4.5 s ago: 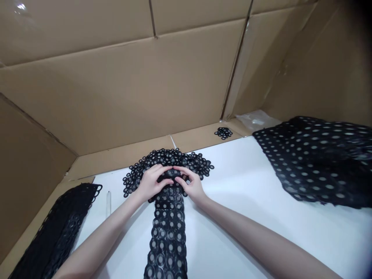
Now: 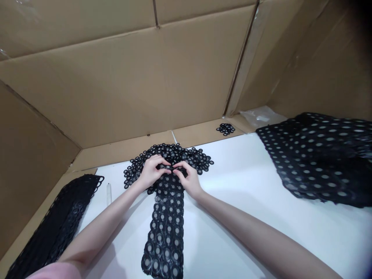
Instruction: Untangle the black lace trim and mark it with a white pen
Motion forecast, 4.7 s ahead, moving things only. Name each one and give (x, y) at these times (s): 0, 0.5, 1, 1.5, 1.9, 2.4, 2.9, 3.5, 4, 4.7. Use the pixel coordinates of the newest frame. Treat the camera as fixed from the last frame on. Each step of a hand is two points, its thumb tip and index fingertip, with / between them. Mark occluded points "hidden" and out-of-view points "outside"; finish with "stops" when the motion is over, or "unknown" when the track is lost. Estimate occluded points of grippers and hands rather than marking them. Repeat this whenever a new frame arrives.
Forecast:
left hand: (171, 168)/(169, 167) (172, 169)/(171, 167) (169, 167)/(169, 169) (169, 165)/(169, 170) (167, 168)/(166, 172) (164, 155)/(164, 157) (163, 145)/(164, 146) (171, 173)/(171, 167) (163, 169)/(168, 171) (169, 168)/(167, 170)
right hand: (175, 169)/(173, 169) (176, 168)/(175, 170) (175, 169)/(175, 170) (174, 173)/(171, 164) (173, 177)/(164, 171) (174, 175)/(167, 171) (176, 171)/(177, 161) (174, 171)/(177, 162) (170, 173)/(171, 168) (170, 175)/(171, 169)

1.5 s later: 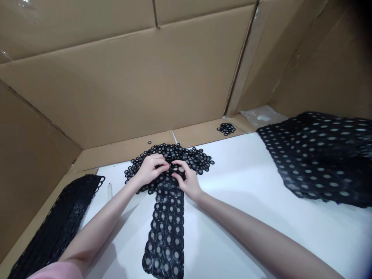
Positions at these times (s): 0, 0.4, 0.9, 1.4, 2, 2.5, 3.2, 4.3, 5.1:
left hand: (169, 165)/(170, 170) (168, 168)/(167, 172) (165, 155)/(164, 157) (163, 145)/(164, 147) (171, 173)/(172, 167) (163, 169)/(168, 171) (170, 168)/(168, 171) (165, 162)/(167, 166) (161, 148)/(163, 149)
right hand: (174, 173)/(172, 164) (173, 177)/(165, 171) (175, 175)/(168, 171) (176, 171)/(177, 161) (174, 171)/(177, 162) (171, 173)/(171, 169) stops

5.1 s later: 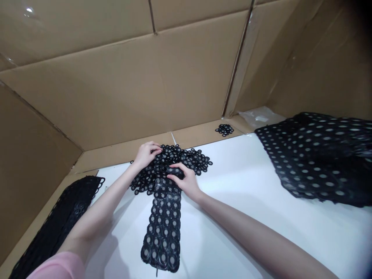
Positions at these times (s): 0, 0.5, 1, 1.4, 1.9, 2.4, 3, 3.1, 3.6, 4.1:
left hand: (159, 149)/(162, 150) (174, 173)/(176, 170) (170, 168)/(175, 169) (169, 167)/(175, 167) (170, 169)/(173, 165) (169, 169)/(173, 169) (172, 171)/(174, 171) (173, 173)/(175, 172) (166, 157)/(166, 161) (158, 150)/(161, 148)
right hand: (169, 175)/(170, 169) (170, 174)/(171, 175) (169, 173)/(171, 170) (170, 174)/(170, 174) (168, 175)/(169, 168) (170, 174)/(167, 173) (171, 173)/(169, 177) (172, 174)/(170, 179) (169, 172)/(168, 173) (172, 171)/(179, 151)

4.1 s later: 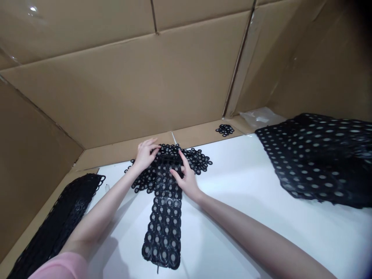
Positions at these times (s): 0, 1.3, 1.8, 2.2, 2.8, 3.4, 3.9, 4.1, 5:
left hand: (159, 148)/(162, 147) (167, 170)/(169, 166) (167, 169)/(169, 167) (167, 168)/(167, 170) (164, 164)/(162, 165) (162, 148)/(164, 148) (174, 168)/(178, 166) (173, 168)/(176, 166) (177, 168)/(177, 173)
right hand: (173, 169)/(180, 151) (172, 170)/(172, 168) (171, 170)/(172, 168) (170, 173)/(170, 169) (169, 174)/(168, 168) (168, 173)/(169, 167) (170, 171)/(172, 166) (169, 171)/(171, 170) (173, 173)/(176, 177)

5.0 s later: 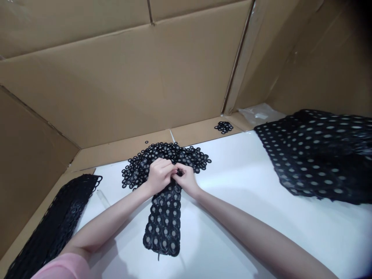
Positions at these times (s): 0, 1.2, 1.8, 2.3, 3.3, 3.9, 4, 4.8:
left hand: (176, 167)/(176, 173) (157, 148)/(161, 148) (165, 171)/(168, 169) (162, 171)/(167, 171) (165, 170)/(166, 174) (165, 168)/(168, 170) (164, 167)/(168, 171) (156, 155)/(160, 159)
right hand: (172, 172)/(174, 176) (172, 167)/(175, 154) (166, 174)/(168, 168) (164, 176)/(167, 171) (164, 175)/(169, 175) (168, 174)/(167, 158) (168, 174)/(166, 158) (168, 176)/(166, 161)

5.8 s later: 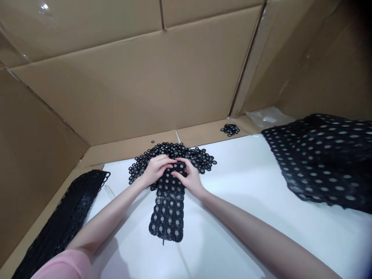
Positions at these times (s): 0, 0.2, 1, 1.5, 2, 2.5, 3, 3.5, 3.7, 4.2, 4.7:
left hand: (172, 165)/(177, 164) (172, 166)/(176, 159) (173, 165)/(175, 169) (179, 170)/(178, 173) (173, 156)/(173, 162) (160, 142)/(161, 143) (171, 175)/(174, 165) (170, 172)/(171, 170) (170, 172)/(171, 172) (169, 171)/(169, 174) (170, 171)/(170, 168)
right hand: (173, 172)/(175, 161) (172, 172)/(174, 168) (172, 171)/(173, 168) (178, 173)/(174, 175) (173, 171)/(172, 169) (174, 170)/(178, 152) (178, 166)/(179, 153) (170, 175)/(171, 168) (170, 176)/(170, 171) (170, 176)/(170, 172) (172, 174)/(172, 167)

